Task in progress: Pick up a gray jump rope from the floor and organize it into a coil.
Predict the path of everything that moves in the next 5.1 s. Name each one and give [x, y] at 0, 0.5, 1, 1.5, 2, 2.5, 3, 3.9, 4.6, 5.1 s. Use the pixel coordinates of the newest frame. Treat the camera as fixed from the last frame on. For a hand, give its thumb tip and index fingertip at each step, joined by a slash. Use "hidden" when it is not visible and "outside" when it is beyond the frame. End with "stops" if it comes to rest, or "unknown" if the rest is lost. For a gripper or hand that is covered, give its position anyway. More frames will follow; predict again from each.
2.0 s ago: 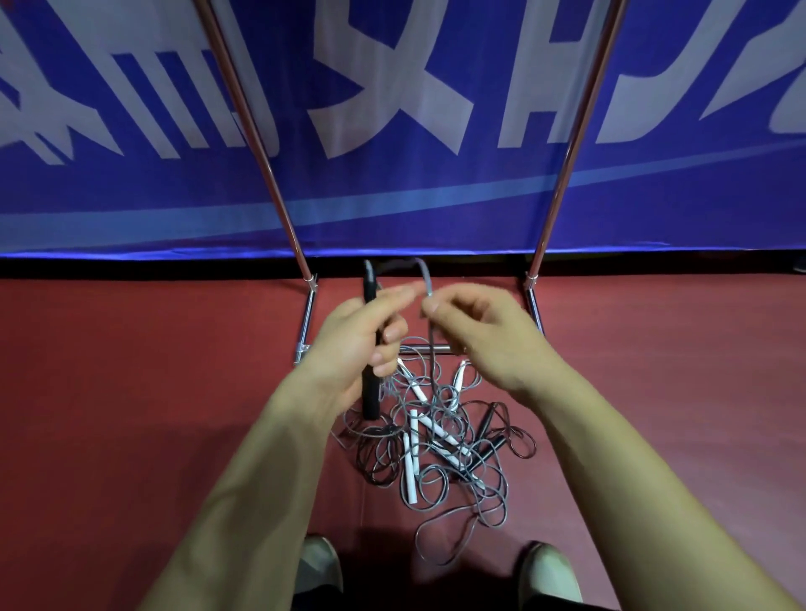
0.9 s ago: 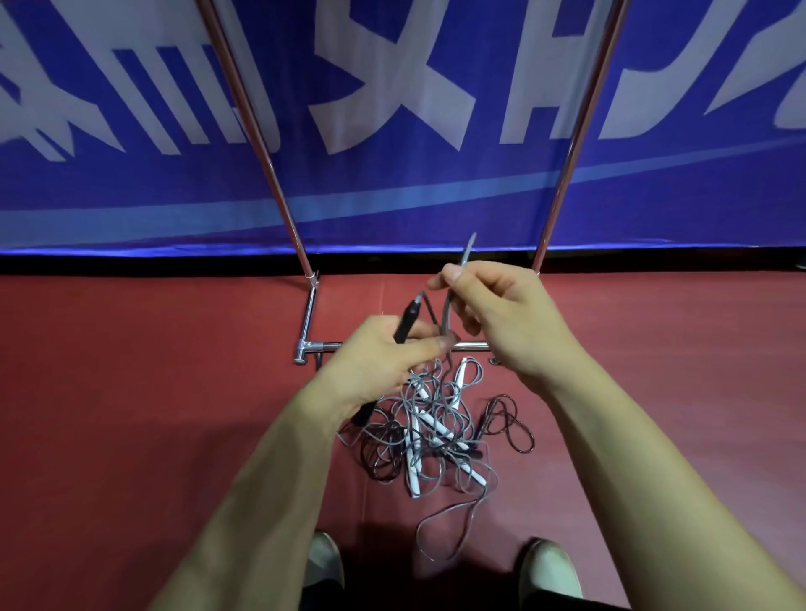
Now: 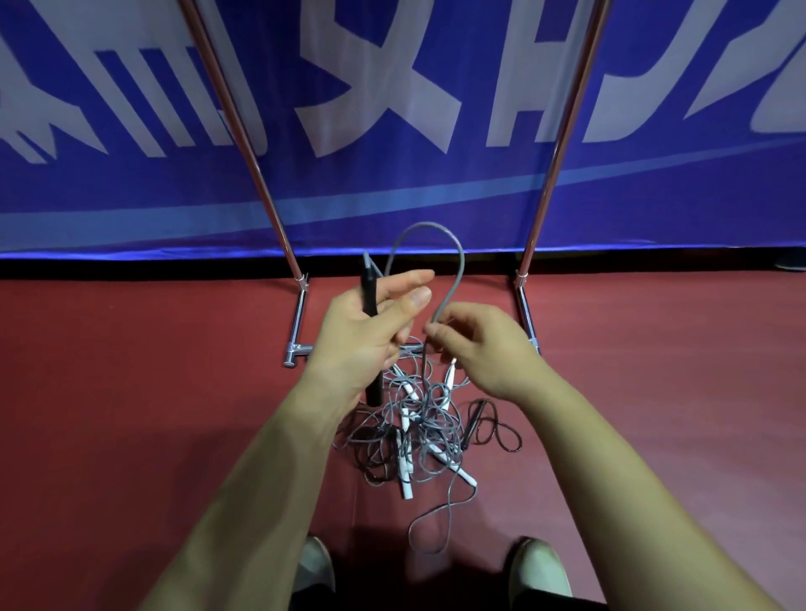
gray jump rope with black handles: [378, 321] [391, 322] [371, 335] [383, 329] [382, 336] [385, 343] [407, 359] [419, 321] [417, 367] [425, 386]
left hand: [428, 295]/[433, 277] [426, 325]/[430, 327] [414, 299]/[417, 288] [421, 339]/[424, 336] [373, 265]/[403, 281] [382, 270]/[407, 298] [391, 265]/[412, 295] [379, 248]/[393, 313] [423, 313]/[401, 356] [458, 358]/[409, 376]
right hand: [426, 328]/[434, 346] [439, 276]/[439, 295] [420, 353]/[435, 379] [435, 298]/[424, 322] [388, 371]/[387, 378] [372, 358]/[352, 369] [379, 337]/[372, 359] [394, 305]/[388, 312] [399, 380]/[393, 371] [426, 411]/[418, 401]

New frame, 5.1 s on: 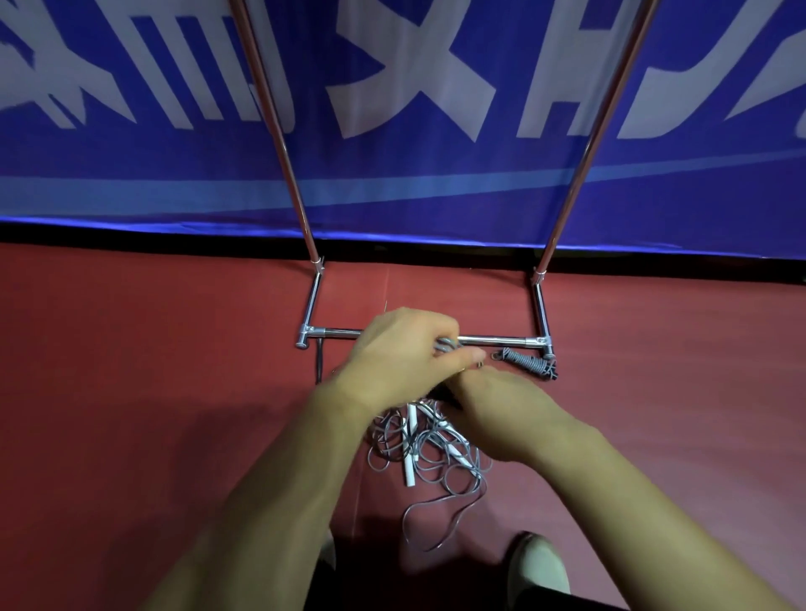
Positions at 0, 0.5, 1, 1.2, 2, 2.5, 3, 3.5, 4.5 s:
gray jump rope with black handles: [446, 372] [495, 334] [444, 399] [474, 333] [471, 319] [467, 362] [450, 416] [448, 349] [481, 307]
left hand: [483, 345]/[433, 360] [484, 340]/[466, 358] [478, 361]/[432, 368] [455, 328]/[451, 359] [457, 286]/[469, 338] [469, 356]/[453, 368] [479, 406]/[459, 396] [438, 348]/[437, 363] [471, 307]/[464, 351]
right hand: [445, 397]/[436, 387] [494, 337]/[501, 349] [440, 413]/[456, 423] [457, 354]/[486, 378] [451, 356]/[465, 362] [501, 381]/[485, 367] [488, 427]/[463, 423] [454, 379]/[439, 365] [473, 353]/[479, 350]

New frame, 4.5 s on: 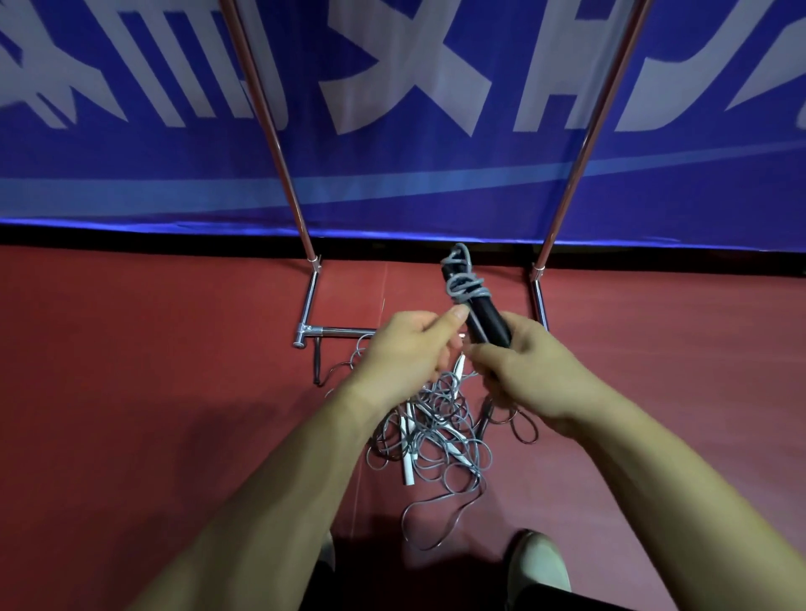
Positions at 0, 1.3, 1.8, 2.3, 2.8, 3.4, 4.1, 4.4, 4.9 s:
gray jump rope with black handles: [476, 305] [447, 321] [450, 312] [443, 299] [431, 309] [439, 313] [432, 316] [458, 315] [463, 313]
left hand: [466, 305]/[459, 350] [446, 300]/[440, 349] [463, 306]/[453, 349] [441, 294]/[430, 341] [446, 297]/[428, 345] [464, 306]/[462, 349] [464, 297]/[448, 361] [458, 289]/[465, 339] [457, 302]/[447, 346]
right hand: [469, 351]/[475, 349] [431, 365]/[442, 354] [490, 351]/[482, 319] [428, 359]/[424, 353] [429, 366]/[458, 341] [472, 356]/[468, 325] [474, 355]/[474, 345] [448, 383]/[430, 369] [462, 362]/[468, 353]

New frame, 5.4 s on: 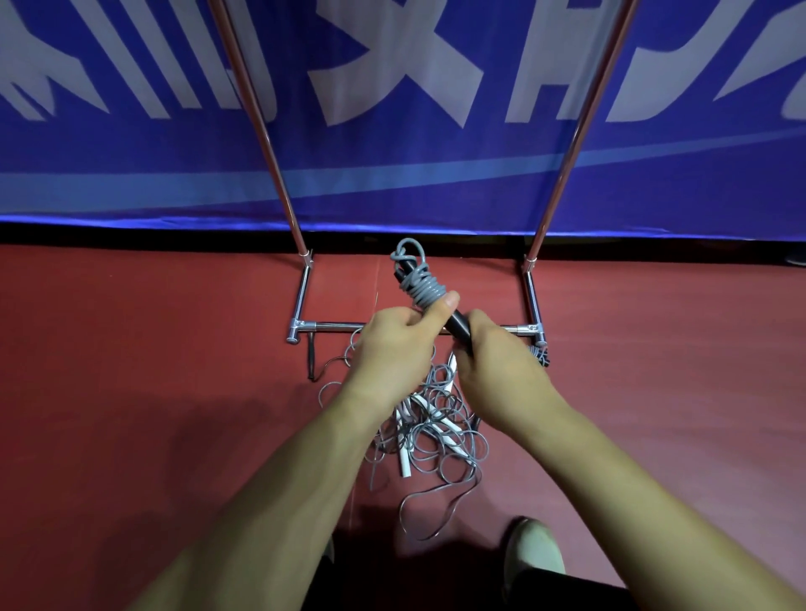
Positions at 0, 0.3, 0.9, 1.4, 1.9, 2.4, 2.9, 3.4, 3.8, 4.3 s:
gray jump rope with black handles: [433, 300] [432, 294] [457, 301] [457, 299] [423, 315] [428, 305] [446, 301] [420, 295] [442, 306] [411, 315]
left hand: [459, 291]/[435, 345] [445, 292]/[442, 348] [459, 304]/[467, 338] [466, 312]/[458, 341] [458, 308]/[446, 354] [441, 298]/[433, 333] [448, 305]/[449, 346] [433, 294]/[436, 339] [438, 308]/[436, 361] [436, 299]/[439, 352]
right hand: [457, 340]/[466, 344] [444, 325]/[452, 336] [474, 346]/[483, 338] [443, 377]/[444, 369] [468, 344]/[470, 342] [426, 360]/[443, 351] [461, 344]/[482, 333] [421, 345]/[426, 308] [432, 362]/[466, 349] [454, 346]/[454, 327]

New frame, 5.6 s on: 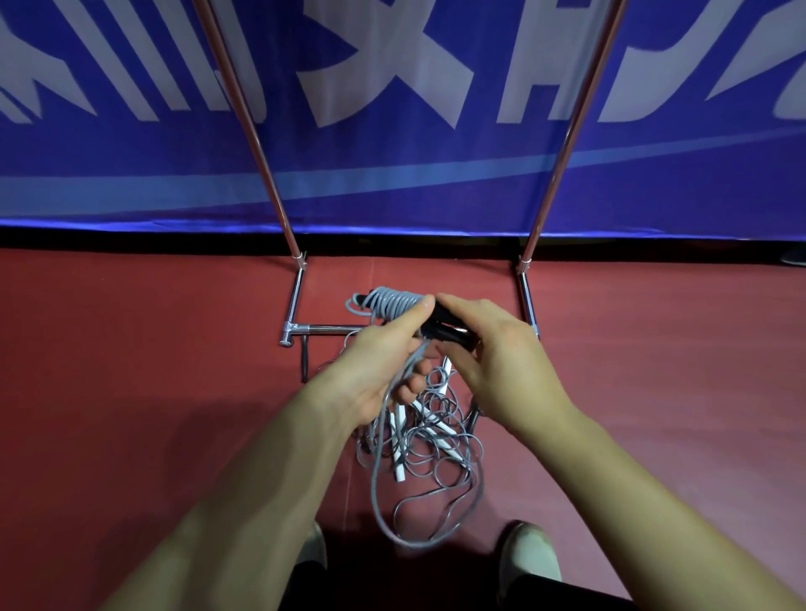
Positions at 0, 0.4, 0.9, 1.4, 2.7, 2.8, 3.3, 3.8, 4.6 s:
gray jump rope with black handles: [409, 310] [408, 298] [420, 296] [412, 306] [404, 301] [400, 306] [397, 286] [410, 319] [395, 277]
left hand: [435, 298]/[444, 355] [424, 293]/[434, 325] [429, 313]/[433, 352] [433, 304]/[438, 356] [434, 300]/[434, 339] [438, 298]/[439, 337] [428, 304]/[433, 332] [443, 340]/[431, 368] [419, 284]/[433, 312]
right hand: [445, 344]/[436, 291] [447, 338]/[424, 295] [435, 339]/[439, 318] [444, 343]/[442, 307] [436, 342]/[440, 324] [434, 348]/[429, 316] [429, 328]/[419, 308] [430, 368]/[438, 322] [431, 313]/[423, 277]

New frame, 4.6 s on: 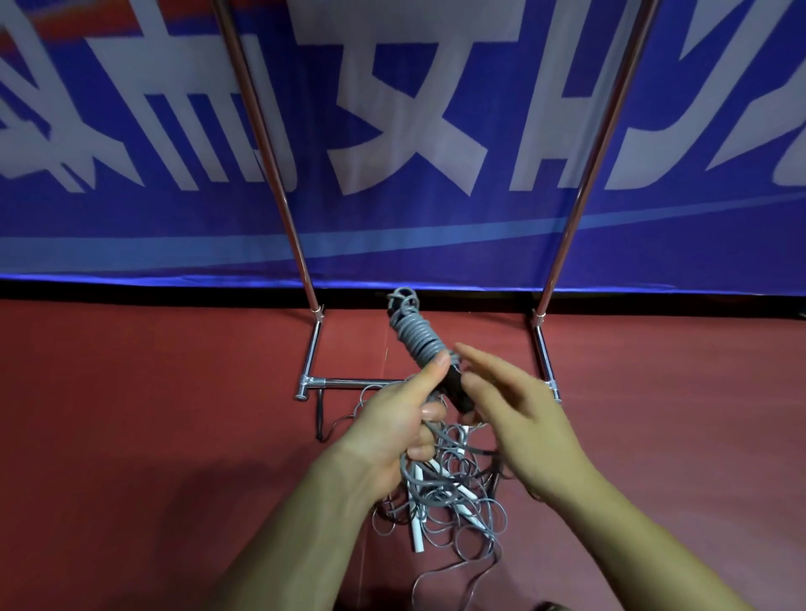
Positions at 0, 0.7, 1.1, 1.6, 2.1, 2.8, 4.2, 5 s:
gray jump rope with black handles: [426, 345] [455, 366] [436, 355] [416, 348] [466, 341] [518, 343] [425, 453] [445, 434]
left hand: [450, 352]/[462, 379] [474, 383]/[470, 441] [478, 375]/[467, 415] [453, 357]/[459, 397] [467, 363]/[488, 397] [435, 403]/[427, 417] [460, 390]/[450, 409] [459, 350]/[489, 384]
right hand: [461, 381]/[452, 345] [466, 410]/[467, 370] [457, 394]/[456, 337] [457, 412]/[437, 343] [447, 406]/[445, 358] [505, 380]/[527, 356] [449, 476]/[440, 451] [494, 386]/[517, 406]

